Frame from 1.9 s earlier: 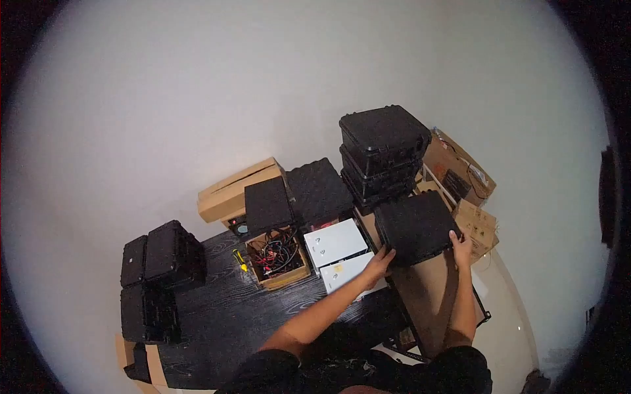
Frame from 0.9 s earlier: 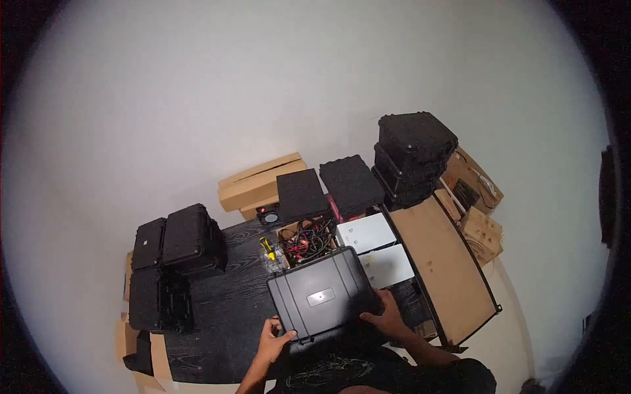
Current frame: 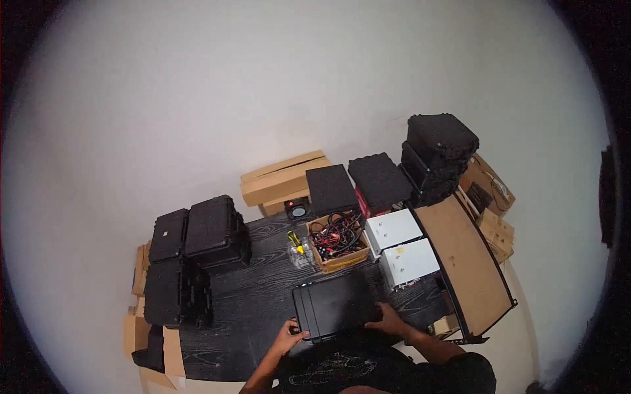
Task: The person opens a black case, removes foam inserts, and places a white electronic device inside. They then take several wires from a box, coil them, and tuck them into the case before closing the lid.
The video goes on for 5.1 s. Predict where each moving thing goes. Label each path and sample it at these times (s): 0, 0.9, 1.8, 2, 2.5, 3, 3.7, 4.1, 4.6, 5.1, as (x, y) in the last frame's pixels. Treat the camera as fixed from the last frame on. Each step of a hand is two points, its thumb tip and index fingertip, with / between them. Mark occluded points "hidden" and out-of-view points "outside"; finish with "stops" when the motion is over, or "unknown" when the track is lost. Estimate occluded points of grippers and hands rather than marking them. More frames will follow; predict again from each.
black hard case: (333, 305) (275, 317) (274, 317) (266, 318) (259, 297) (260, 291) (259, 286) stops
flat black foam sheet: (330, 188) (330, 188) (330, 188) (330, 188) (330, 188) (330, 188) (329, 186) (331, 183) (297, 292) (288, 313)
left hand: (308, 332)/(297, 326) (254, 335)/(255, 332) (255, 338)/(258, 336) (238, 328)/(248, 331) (225, 271)/(226, 266) (249, 284)/(232, 274) (259, 307)/(243, 293) (260, 306)/(243, 293) (242, 302)/(242, 289) (266, 320)/(253, 302)
right hand: (364, 326)/(376, 303) (319, 323)/(320, 323) (322, 323)/(329, 313) (324, 312)/(325, 308) (300, 272)/(308, 251) (308, 246)/(308, 236) (345, 201)/(340, 195) (357, 177)/(354, 165) (332, 285)/(332, 274) (312, 316)/(306, 305)

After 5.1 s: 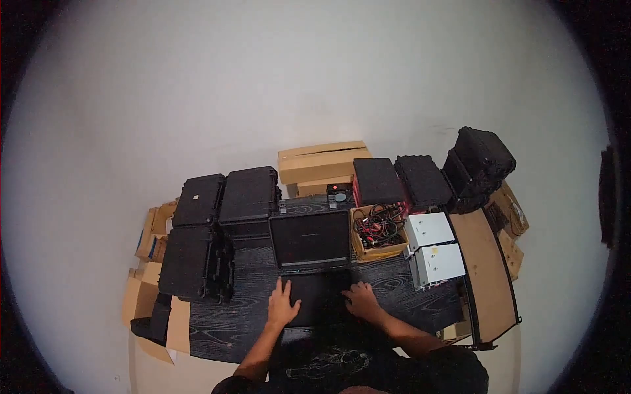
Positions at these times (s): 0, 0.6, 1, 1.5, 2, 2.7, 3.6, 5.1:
egg-crate foam sheet: (423, 180) (423, 180) (425, 177) (426, 175) (433, 171) (316, 291) (312, 243) (310, 238)
left hand: (300, 302)/(288, 283) (305, 314)/(297, 304) (305, 313)/(297, 306) (304, 313)/(296, 305) (304, 312)/(296, 305) (272, 279)/(286, 282) (279, 247)/(269, 233) (290, 279)/(280, 263)
right hand: (347, 303)/(342, 291) (378, 248)/(377, 246) (416, 203)/(426, 184) (425, 190)/(428, 185) (462, 172)/(464, 165) (359, 307)/(353, 299) (344, 247)/(351, 236) (345, 278)/(347, 253)

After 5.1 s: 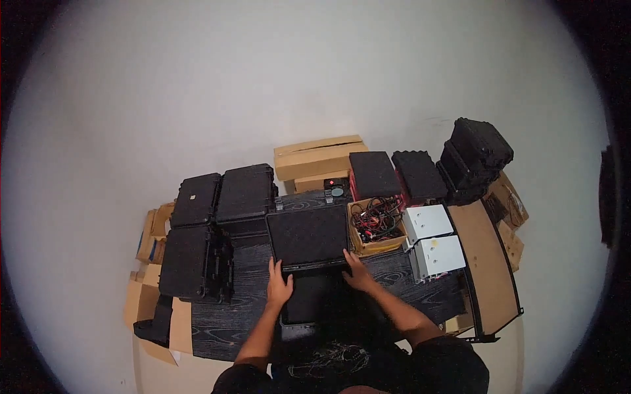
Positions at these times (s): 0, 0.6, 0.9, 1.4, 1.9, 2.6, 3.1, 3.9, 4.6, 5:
black foam frame: hidden hidden hidden (161, 310) (152, 309) (95, 279) (188, 233) (280, 233) (286, 229) (309, 262)
left hand: (290, 275)/(279, 260) (296, 303)/(282, 285) (232, 306)/(227, 298) (161, 325)/(146, 322) (151, 313)/(142, 310) (88, 312)/(90, 303) (149, 274)/(160, 260) (215, 240)/(227, 228) (229, 238)/(231, 224) (248, 273)/(247, 254)
right hand: (345, 273)/(346, 248) (347, 284)/(348, 263) (313, 291)/(308, 282) (232, 333)/(227, 329) (235, 336)/(230, 330) (236, 329)/(229, 321) (281, 250)/(269, 233) (328, 249)/(332, 226) (336, 252)/(345, 218) (358, 252)/(355, 235)

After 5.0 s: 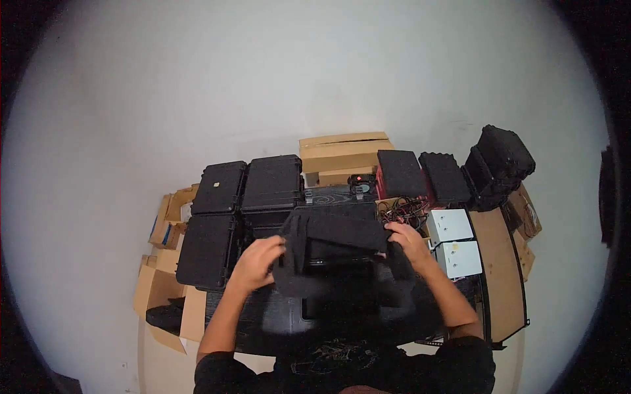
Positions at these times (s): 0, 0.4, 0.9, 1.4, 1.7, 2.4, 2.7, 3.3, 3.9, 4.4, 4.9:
black foam frame: (340, 258) (339, 258) (341, 288) stops
small black foam strip: hidden hidden hidden hidden hidden hidden hidden (188, 299) (149, 278) (185, 258) (334, 263)
left hand: (281, 267)/(283, 248) (285, 274)/(296, 272) (305, 310)/(313, 301) (319, 313)/(315, 291) (322, 316)/(321, 295) (222, 297)/(220, 298) (168, 290)/(165, 290) (189, 303)/(183, 300) (146, 284)/(145, 285) (163, 271)/(154, 267) (308, 267)/(294, 248)
right hand: (389, 251)/(389, 235) (385, 242)/(384, 235) (376, 274)/(371, 270) (368, 277)/(365, 263) (369, 281)/(366, 267) (318, 305)/(311, 294) (281, 316)/(273, 307) (282, 314)/(277, 303) (282, 314)/(279, 305) (286, 304)/(282, 291) (361, 278)/(367, 264)

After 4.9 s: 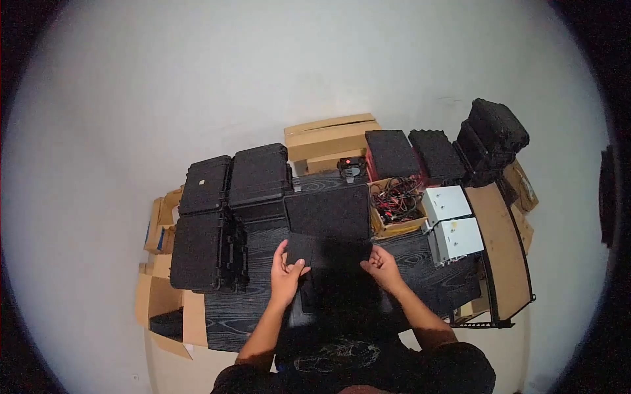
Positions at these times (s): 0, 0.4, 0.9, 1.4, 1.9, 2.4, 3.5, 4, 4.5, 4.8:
white electronic device: (458, 238) (458, 238) (458, 238) (458, 238) (458, 238) (458, 238) (458, 240) (428, 259) (344, 280) (342, 278)
left hand: (302, 259)/(285, 240) (307, 260)/(302, 252) (314, 272)/(315, 261) (316, 267)/(317, 262) (319, 267)/(320, 259) (328, 288)/(326, 275) (323, 288)/(320, 279) (323, 289)/(317, 280) (311, 288)/(304, 267) (308, 289)/(305, 269)
right hand: (359, 266)/(364, 250) (369, 258)/(370, 242) (367, 264)/(361, 255) (362, 262)/(358, 255) (361, 261)/(357, 254) (433, 250)/(436, 224) (469, 263)/(454, 228) (435, 287)/(422, 240) (351, 300)/(328, 266) (347, 300)/(327, 266)

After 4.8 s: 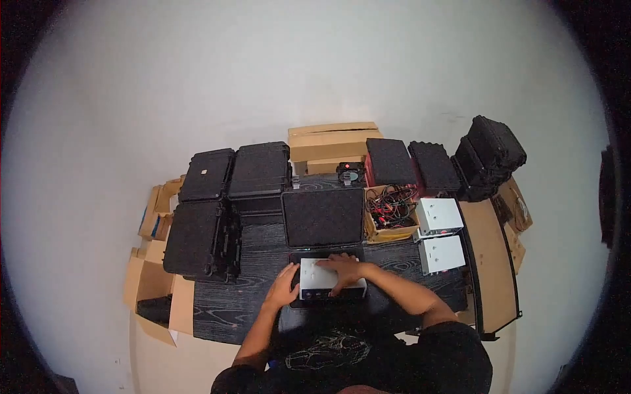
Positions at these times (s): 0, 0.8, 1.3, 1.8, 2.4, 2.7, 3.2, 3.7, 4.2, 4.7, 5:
red and black wire: hidden hidden hidden hidden hidden (381, 205) (390, 196) (357, 244) (356, 253) (369, 265) (375, 271)
left hand: (298, 285)/(296, 265) (311, 296)/(307, 275) (313, 280)/(307, 260) (316, 267)/(315, 260) (315, 269)/(315, 258) (315, 270)/(312, 257) (315, 269)/(312, 258) (360, 280)/(353, 246) (329, 273)/(335, 275) (349, 300)/(351, 298) (352, 292)/(357, 284)
right hand: (335, 297)/(318, 264) (334, 302)/(321, 273) (339, 277)/(338, 260) (342, 268)/(338, 258) (349, 255)/(347, 251) (372, 211)/(375, 204) (395, 185)/(395, 182) (356, 246)/(356, 238) (378, 239)/(390, 221) (391, 226)/(394, 219) (381, 253)/(379, 249)

